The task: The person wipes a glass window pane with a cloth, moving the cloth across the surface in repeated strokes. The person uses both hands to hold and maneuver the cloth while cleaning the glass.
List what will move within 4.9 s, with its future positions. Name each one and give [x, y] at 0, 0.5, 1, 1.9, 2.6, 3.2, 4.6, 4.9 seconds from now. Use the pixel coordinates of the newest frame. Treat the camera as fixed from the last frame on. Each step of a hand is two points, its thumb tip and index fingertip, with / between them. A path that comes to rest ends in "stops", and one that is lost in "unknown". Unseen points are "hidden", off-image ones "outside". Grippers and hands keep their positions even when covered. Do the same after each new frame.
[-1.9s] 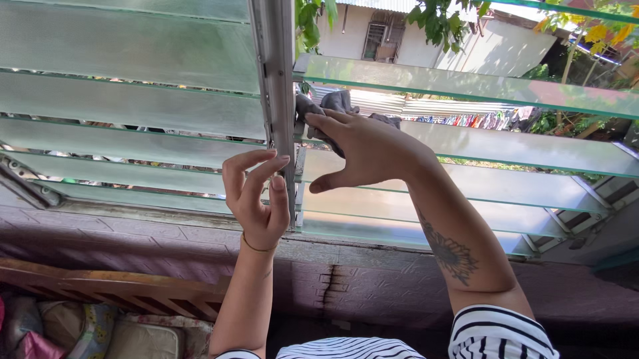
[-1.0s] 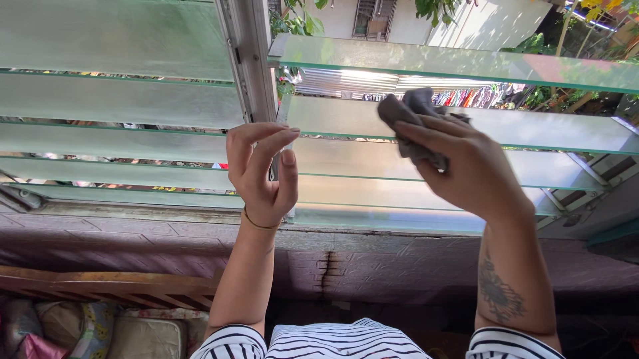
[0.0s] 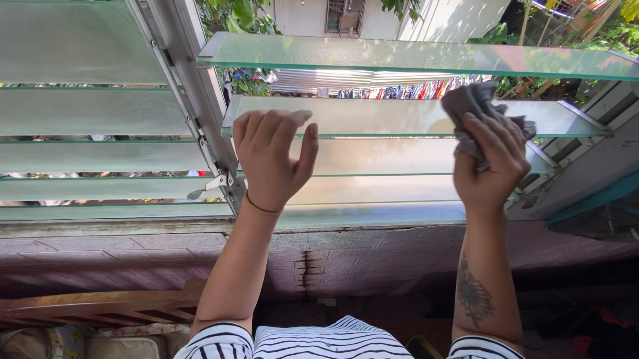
gray cleaning cloth: [481, 120] [486, 175] [428, 140] [399, 133] [318, 139] [531, 149] [542, 119] [531, 106]
left hand: [311, 124]/[306, 116] [315, 126]/[313, 124] [317, 128]/[314, 125] [295, 155]/[296, 140] [287, 169]/[290, 149] [351, 150]/[346, 122] [341, 149]/[341, 131] [340, 148]/[341, 129]
right hand: [469, 136]/[470, 115] [534, 180]/[528, 145] [459, 128]/[459, 150] [424, 121]/[413, 106] [349, 116]/[329, 105] [579, 129]/[575, 110] [546, 121]/[548, 110] [530, 106]/[536, 102]

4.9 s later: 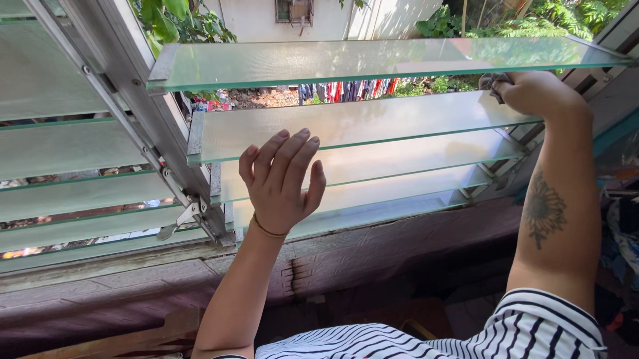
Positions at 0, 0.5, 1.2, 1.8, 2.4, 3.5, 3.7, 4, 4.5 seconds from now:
gray cleaning cloth: [494, 85] [494, 86] [352, 119] [546, 94] [352, 123] [419, 115] [302, 117] [288, 127] [454, 133]
left hand: [315, 159]/[313, 140] [313, 160]/[312, 141] [319, 184]/[304, 140] [320, 178]/[313, 144] [319, 191]/[299, 132] [301, 189]/[285, 141] [295, 201]/[266, 158] [289, 214]/[274, 167] [289, 202]/[279, 160]
right hand: [494, 85]/[498, 79] [486, 90]/[484, 76] [329, 163]/[323, 126] [548, 117]/[544, 100] [310, 162]/[311, 126] [386, 137]/[387, 117] [266, 170]/[259, 130] [277, 172]/[260, 142] [450, 167]/[460, 141]

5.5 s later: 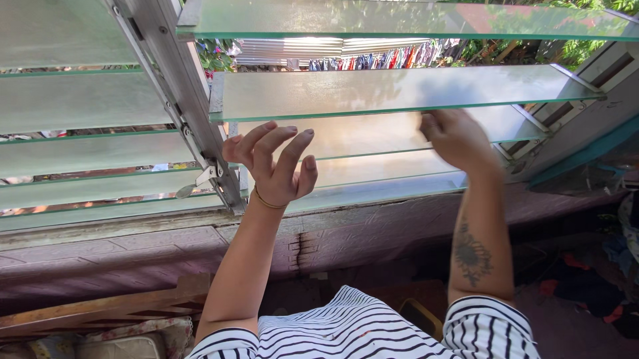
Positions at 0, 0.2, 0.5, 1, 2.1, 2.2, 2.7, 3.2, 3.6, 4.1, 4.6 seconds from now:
gray cleaning cloth: [441, 108] [329, 115] [267, 128] [469, 119] [537, 122] [532, 146] [436, 160] [491, 145] [448, 159] [459, 137] [335, 152]
left hand: [310, 154]/[310, 133] [310, 158]/[308, 134] [293, 177]/[287, 146] [312, 160]/[309, 140] [328, 135]/[317, 134] [327, 135]/[317, 133] [325, 134]/[315, 130] [323, 133]/[314, 130] [322, 135]/[313, 135] [322, 128]/[310, 128] [318, 169]/[316, 157]
right hand: [423, 116]/[424, 114] [319, 149]/[313, 129] [272, 170]/[260, 145] [469, 132]/[463, 119] [551, 139]/[549, 122] [541, 169]/[546, 150] [415, 169]/[413, 158] [493, 147]/[490, 143] [451, 162]/[452, 151] [443, 133]/[451, 122] [320, 186]/[316, 167]

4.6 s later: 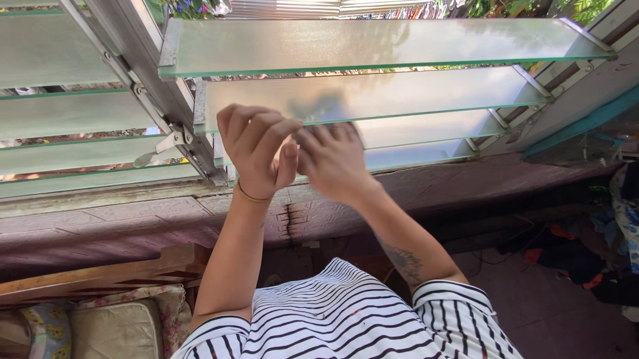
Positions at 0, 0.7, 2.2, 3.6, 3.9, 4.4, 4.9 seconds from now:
gray cleaning cloth: [321, 118] [347, 125] [434, 150] outside outside outside outside
left hand: [295, 136]/[296, 122] [287, 141]/[278, 128] [280, 137]/[264, 128] [302, 151]/[295, 132] [264, 93]/[252, 57] outside outside
right hand: [303, 155]/[300, 134] [353, 149]/[339, 135] [459, 156]/[447, 138] [605, 11]/outside outside outside outside

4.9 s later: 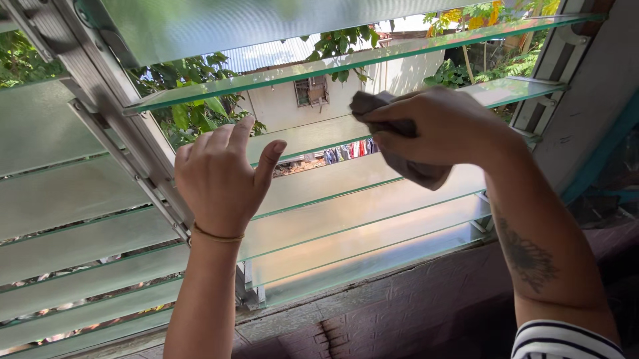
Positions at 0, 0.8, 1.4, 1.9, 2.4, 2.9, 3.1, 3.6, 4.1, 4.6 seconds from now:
gray cleaning cloth: [401, 140] [484, 112] [490, 116] [331, 169] [332, 157] [333, 144] [305, 147] [324, 150] [440, 122] [456, 122]
left hand: [283, 140]/[247, 120] [295, 137]/[269, 133] [288, 141]/[261, 131] [303, 156]/[271, 110] [289, 135]/[275, 125] [260, 153]/[260, 144] [259, 169]/[258, 154] [279, 159]/[274, 152] [315, 146]/[303, 137] [337, 162]/[288, 143]
right hand: [367, 137]/[358, 115] [456, 94]/[478, 69] [453, 93]/[449, 86] [295, 144]/[299, 142] [249, 150]/[244, 140] [250, 172]/[265, 153] [224, 181]/[223, 162] [256, 174]/[260, 162] [447, 105]/[444, 92] [470, 117]/[466, 96]

